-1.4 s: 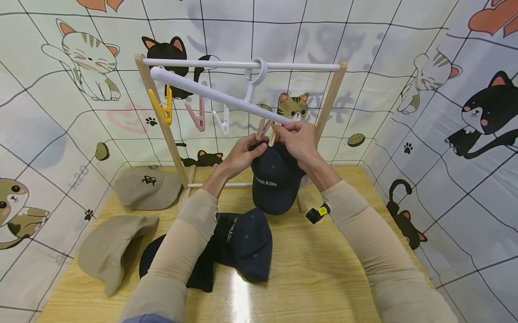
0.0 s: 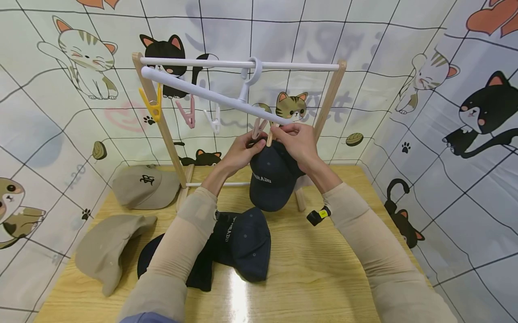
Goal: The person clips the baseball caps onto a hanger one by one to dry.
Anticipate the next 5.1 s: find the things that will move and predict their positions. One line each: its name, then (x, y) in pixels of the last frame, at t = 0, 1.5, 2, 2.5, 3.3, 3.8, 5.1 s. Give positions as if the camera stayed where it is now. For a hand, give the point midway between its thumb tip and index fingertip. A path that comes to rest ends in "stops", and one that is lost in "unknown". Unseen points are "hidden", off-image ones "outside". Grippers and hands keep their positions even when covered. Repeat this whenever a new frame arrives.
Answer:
navy baseball cap: (274, 174) (264, 169) stops
navy baseball cap: (244, 242) (244, 242) (244, 242) (244, 242) (244, 242) (244, 253) (248, 239)
left hand: (270, 139) (261, 164) (275, 211) (277, 233) (266, 234) (266, 230) (265, 213)
right hand: (277, 129) (282, 127) (287, 129) (287, 135) (267, 138) (260, 133) (252, 124)

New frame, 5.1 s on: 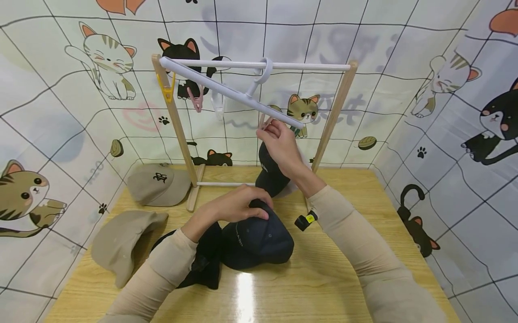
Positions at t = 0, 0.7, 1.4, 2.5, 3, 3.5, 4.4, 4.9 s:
navy baseball cap: (257, 238) (251, 239) (245, 239) (248, 234) (255, 223) (262, 209) (259, 188) (256, 181)
left hand: (274, 214) (269, 211) (264, 213) (261, 206) (260, 198) (259, 189) (255, 162) (254, 155)

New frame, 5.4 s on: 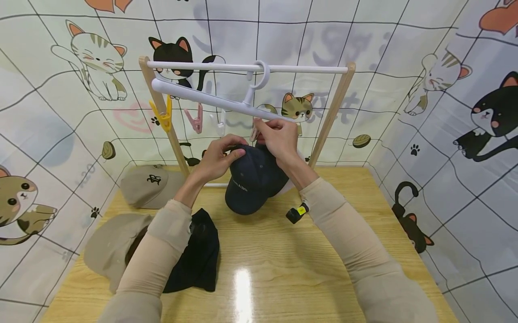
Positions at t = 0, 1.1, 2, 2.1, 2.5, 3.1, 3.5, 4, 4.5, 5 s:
left hand: (249, 148) (249, 143) (250, 141) (250, 141) (251, 139) stops

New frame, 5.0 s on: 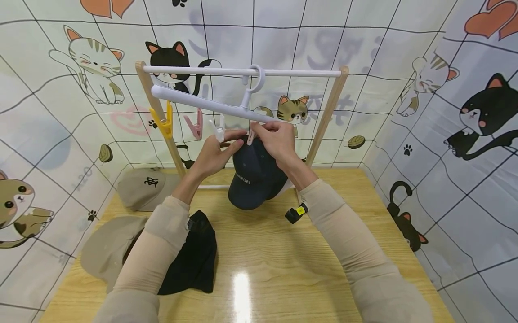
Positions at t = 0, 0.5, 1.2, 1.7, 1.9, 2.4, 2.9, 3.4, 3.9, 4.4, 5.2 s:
black baseball cap: (192, 256) (192, 256) (192, 256) (192, 256) (192, 256) (192, 256) (192, 256) (175, 258) (173, 258) (178, 258) (185, 251)
left hand: (247, 137) (235, 150) (219, 172) (213, 191) (215, 204) (221, 223) (216, 228) (214, 232) (211, 231) (213, 224) (218, 212)
right hand: (256, 128) (257, 128) (257, 127) (258, 126) (259, 127) (262, 129) (266, 136) (263, 138) (247, 139) (227, 136) (214, 124)

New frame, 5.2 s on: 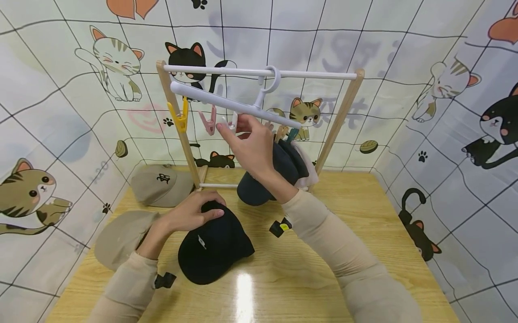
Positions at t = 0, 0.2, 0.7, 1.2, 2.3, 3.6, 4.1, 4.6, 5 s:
black baseball cap: (214, 243) (220, 239) (234, 229) (243, 219) (244, 201) (248, 192) stops
white hanger with colored clips: (245, 109) (246, 109) (245, 109) (247, 112) (248, 118) stops
left hand: (229, 211) (230, 208) (234, 201) (236, 193) (233, 170) (234, 161) (234, 162) (235, 160) (236, 157)
right hand: (229, 123) (229, 123) (230, 122) (233, 121) (235, 132) (238, 135) stops

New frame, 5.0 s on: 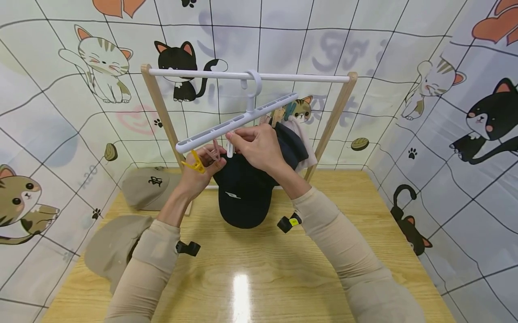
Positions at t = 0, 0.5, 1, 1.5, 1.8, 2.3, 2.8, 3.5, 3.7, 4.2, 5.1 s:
black baseball cap: (244, 190) (245, 190) (241, 189) (239, 186) (238, 185) (239, 186) (239, 185) (240, 183) (238, 184) (235, 183) (234, 181)
white hanger with colored clips: (242, 119) (242, 119) (242, 120) (242, 120) (243, 120) (242, 120) (239, 120) (235, 119) (233, 119) stops
left hand: (229, 157) (229, 155) (228, 151) (226, 149) (227, 149) (228, 150) (229, 149) (225, 146) (223, 145) (218, 143) (184, 162)

